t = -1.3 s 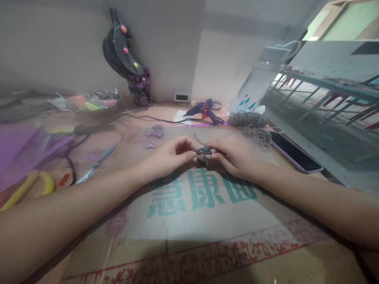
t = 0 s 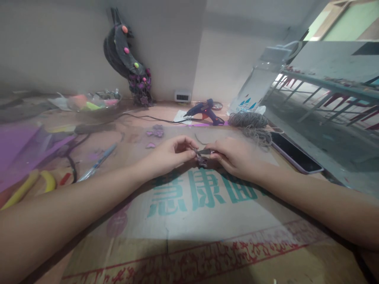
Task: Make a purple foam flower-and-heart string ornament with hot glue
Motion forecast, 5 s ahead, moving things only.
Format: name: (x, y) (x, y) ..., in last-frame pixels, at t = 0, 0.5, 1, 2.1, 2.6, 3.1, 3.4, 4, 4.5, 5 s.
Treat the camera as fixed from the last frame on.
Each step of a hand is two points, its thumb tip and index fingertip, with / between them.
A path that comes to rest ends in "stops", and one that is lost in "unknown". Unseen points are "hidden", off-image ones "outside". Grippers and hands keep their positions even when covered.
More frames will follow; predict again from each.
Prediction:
left hand: (197, 155)/(197, 151) (200, 150)/(197, 155) (198, 151)/(201, 150) (197, 149)/(201, 148) (196, 149)/(200, 148) (197, 146)/(194, 150) stops
right hand: (209, 154)/(204, 152) (210, 155)/(203, 149) (213, 150)/(205, 144) (211, 153)/(204, 150) (212, 151)/(205, 145) (211, 153)/(204, 147) stops

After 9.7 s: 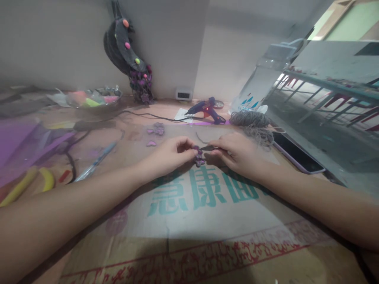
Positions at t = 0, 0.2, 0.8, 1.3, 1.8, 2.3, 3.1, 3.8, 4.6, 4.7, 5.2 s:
purple foam flower-and-heart string ornament: (199, 157) (199, 157) (201, 158) (201, 158) (201, 159) (201, 158) (201, 159) (200, 158) (193, 159) (195, 152) (190, 146)
left hand: (200, 152)/(196, 154) (200, 151)/(197, 153) (199, 155)/(202, 155) (201, 156)/(203, 159) (201, 156)/(203, 159) (203, 155)/(203, 159) (203, 155)/(201, 162) (201, 153)/(203, 154) (196, 150)/(201, 149) (194, 146)/(200, 145) (192, 139)/(189, 136)

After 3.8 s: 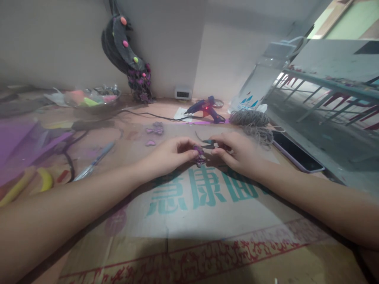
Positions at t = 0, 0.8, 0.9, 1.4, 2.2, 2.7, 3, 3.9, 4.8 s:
purple foam flower-and-heart string ornament: (200, 157) (193, 159) (195, 151) (189, 145) (188, 147) (193, 156) (195, 158) (206, 156) (206, 157)
left hand: (201, 153)/(203, 153) (195, 150)/(201, 148) (194, 145)/(200, 144) (191, 139)/(188, 135) (184, 145)/(194, 138) (188, 152)/(196, 149) (193, 153)/(197, 155) (199, 150)/(197, 149) (204, 160)/(203, 158)
right hand: (212, 149)/(207, 141) (211, 148)/(206, 142) (211, 148)/(205, 143) (210, 149)/(206, 143) (210, 150)/(206, 143) (214, 141)/(208, 127) (204, 161)/(204, 148) (208, 151)/(207, 162) (206, 156)/(204, 163)

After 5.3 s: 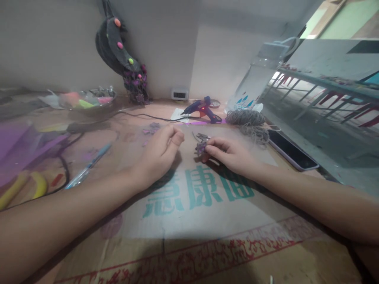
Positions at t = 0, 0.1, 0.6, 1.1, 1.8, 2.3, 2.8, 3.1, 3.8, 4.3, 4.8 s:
purple foam flower-and-heart string ornament: (201, 148) (201, 146) (199, 152) (199, 154) (204, 145) (209, 138) (209, 136) (206, 139) (194, 145) (197, 146) (197, 146)
small thread snips: (204, 137) (204, 137) (204, 137) (204, 137) (204, 137) (204, 137) (204, 137) (204, 137) (204, 137) (206, 138) (216, 125)
left hand: (180, 132)/(180, 143) (178, 129)/(177, 144) (191, 149)/(199, 148) (195, 153)/(197, 153) (188, 139)/(179, 155) (196, 157)/(196, 151) (210, 202)/(209, 206) (202, 152)/(197, 158) (193, 145)/(190, 149) (195, 147)/(192, 151) (196, 146)/(193, 151)
right hand: (203, 147)/(204, 154) (203, 148)/(204, 155) (204, 153)/(202, 158) (203, 154)/(201, 158) (208, 142)/(208, 154) (212, 133)/(214, 147) (214, 129)/(216, 143) (210, 136)/(213, 146) (267, 181)/(271, 186) (212, 143)/(209, 139) (224, 128)/(217, 127)

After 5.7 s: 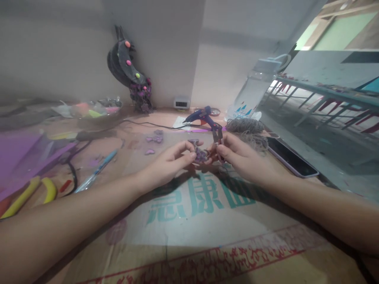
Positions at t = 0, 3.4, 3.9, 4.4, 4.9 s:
purple foam flower-and-heart string ornament: (200, 155) (199, 168) (200, 160) (205, 160) (199, 154)
small thread snips: (218, 140) (212, 167) (216, 163) (218, 160) (222, 140)
right hand: (214, 146)/(212, 149) (206, 171)/(200, 169) (205, 164)/(203, 165) (208, 160)/(207, 162) (220, 146)/(210, 139)

